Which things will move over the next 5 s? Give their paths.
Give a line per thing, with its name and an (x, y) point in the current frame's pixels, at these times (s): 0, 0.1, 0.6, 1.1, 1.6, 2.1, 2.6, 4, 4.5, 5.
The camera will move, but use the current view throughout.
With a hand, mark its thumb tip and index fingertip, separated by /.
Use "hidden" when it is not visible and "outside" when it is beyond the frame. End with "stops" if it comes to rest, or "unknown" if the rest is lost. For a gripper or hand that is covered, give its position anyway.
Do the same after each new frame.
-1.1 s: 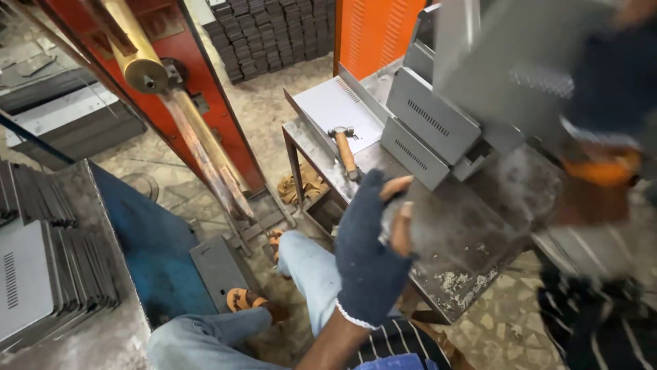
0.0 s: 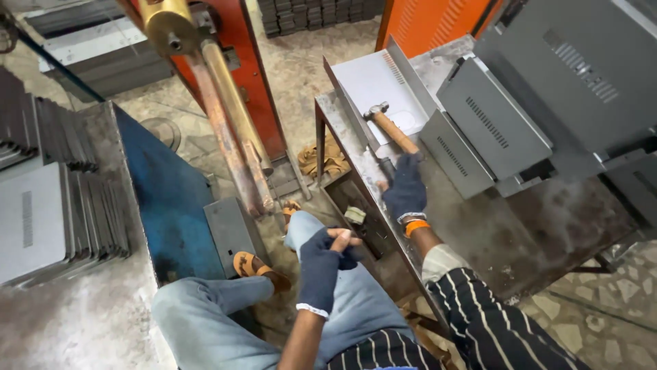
flat metal file with dark handle: (371, 141) (370, 146) (267, 197) (269, 236) (265, 223) (256, 240) (266, 253) (285, 224) (266, 257) (394, 172)
left hand: (344, 232)/(349, 234) (323, 233)/(328, 233) (208, 148)/(237, 134) (224, 138)/(244, 130) (222, 121)/(241, 114) (217, 143)/(246, 146) (225, 160)/(242, 154) (224, 234)/(210, 222) (201, 248)/(208, 256) (337, 248)/(337, 243)
right hand: (380, 183)/(406, 153) (380, 180)/(391, 165) (335, 285)/(327, 253) (278, 254)/(275, 276) (277, 230)/(276, 256) (279, 263)/(278, 290) (296, 271)/(293, 299) (369, 207)/(361, 194) (316, 270)/(320, 243) (409, 208)/(413, 199)

